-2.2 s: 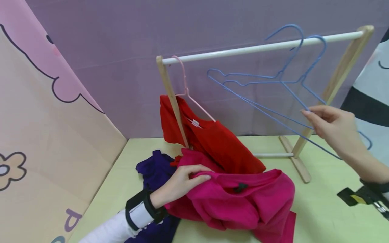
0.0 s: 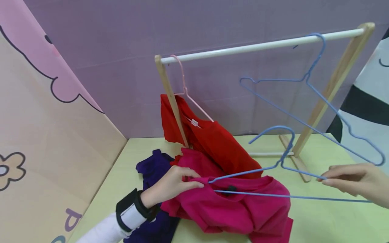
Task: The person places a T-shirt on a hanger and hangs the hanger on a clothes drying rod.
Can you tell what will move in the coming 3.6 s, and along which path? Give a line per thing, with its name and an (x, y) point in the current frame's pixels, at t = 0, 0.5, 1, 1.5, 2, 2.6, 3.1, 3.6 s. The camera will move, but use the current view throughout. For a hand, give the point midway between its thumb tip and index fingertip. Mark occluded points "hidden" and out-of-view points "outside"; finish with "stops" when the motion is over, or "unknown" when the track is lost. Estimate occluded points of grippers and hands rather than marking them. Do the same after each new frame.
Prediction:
magenta T-shirt: (230, 207) (231, 209) (232, 211) (229, 213) (228, 214) (228, 209) (228, 211) (227, 215)
blue wire hanger: (281, 164) (245, 174) (224, 177) (212, 181) (207, 180) (193, 176) (194, 180) (220, 186)
left hand: (204, 185) (205, 190) (205, 189) (208, 190) (203, 189) (190, 183) (190, 189) (213, 192)
right hand: (325, 180) (288, 187) (264, 189) (252, 195) (265, 191) (286, 205) (292, 202) (256, 200)

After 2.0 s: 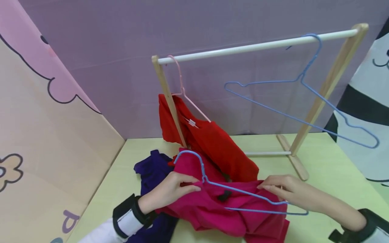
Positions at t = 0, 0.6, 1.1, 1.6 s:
blue wire hanger: (205, 180) (191, 176) (192, 180) (218, 185)
left hand: (201, 189) (188, 183) (188, 188) (211, 192)
right hand: (262, 190) (283, 204) (289, 201) (253, 199)

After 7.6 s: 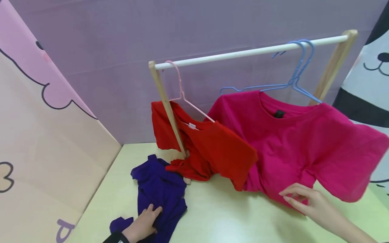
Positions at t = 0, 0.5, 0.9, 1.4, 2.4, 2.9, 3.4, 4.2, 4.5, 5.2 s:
dark purple T-shirt: (159, 198) (159, 196) (164, 197) (195, 193) (228, 201) (227, 202) (231, 201) (252, 199) (250, 207) (250, 220)
left hand: (160, 220) (158, 211) (163, 187) (188, 171) (224, 181) (210, 179) (215, 208) (192, 180) (197, 180) (206, 191)
right hand: (284, 198) (284, 199) (282, 199) (275, 195) (260, 192) (253, 184) (250, 179) (287, 173) (288, 180) (340, 103)

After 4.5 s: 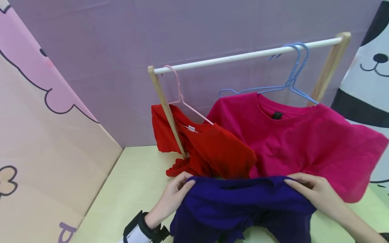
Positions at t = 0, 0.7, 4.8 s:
dark purple T-shirt: (244, 206) (240, 214) (236, 216)
blue wire hanger: (292, 86) (292, 86) (311, 162)
left hand: (197, 181) (206, 192) (200, 192)
right hand: (286, 180) (336, 104) (342, 167)

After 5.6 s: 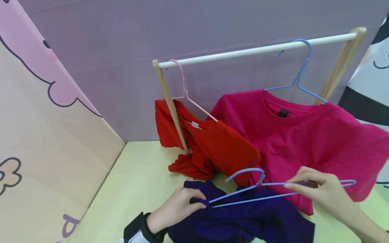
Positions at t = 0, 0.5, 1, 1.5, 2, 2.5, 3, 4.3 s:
dark purple T-shirt: (240, 217) (239, 219) (224, 223) (224, 224) (221, 224) (220, 218) (223, 216) (230, 223)
blue wire hanger: (259, 184) (231, 188) (210, 188) (200, 197) (199, 200) (187, 191) (185, 192) (211, 198)
left hand: (207, 204) (206, 202) (206, 195) (202, 203) (202, 205) (190, 197) (187, 201) (210, 204)
right hand: (288, 185) (258, 191) (233, 194) (239, 196) (237, 209) (261, 207) (278, 201) (245, 207)

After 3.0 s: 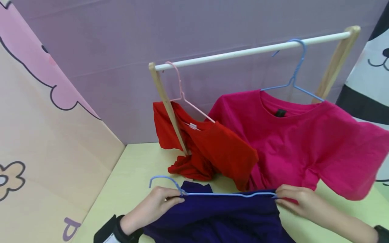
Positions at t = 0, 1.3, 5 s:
dark purple T-shirt: (222, 217) (228, 224) hidden
blue wire hanger: (183, 193) (209, 199) hidden
left hand: (185, 202) (209, 205) (197, 207)
right hand: (276, 201) (243, 208) unknown

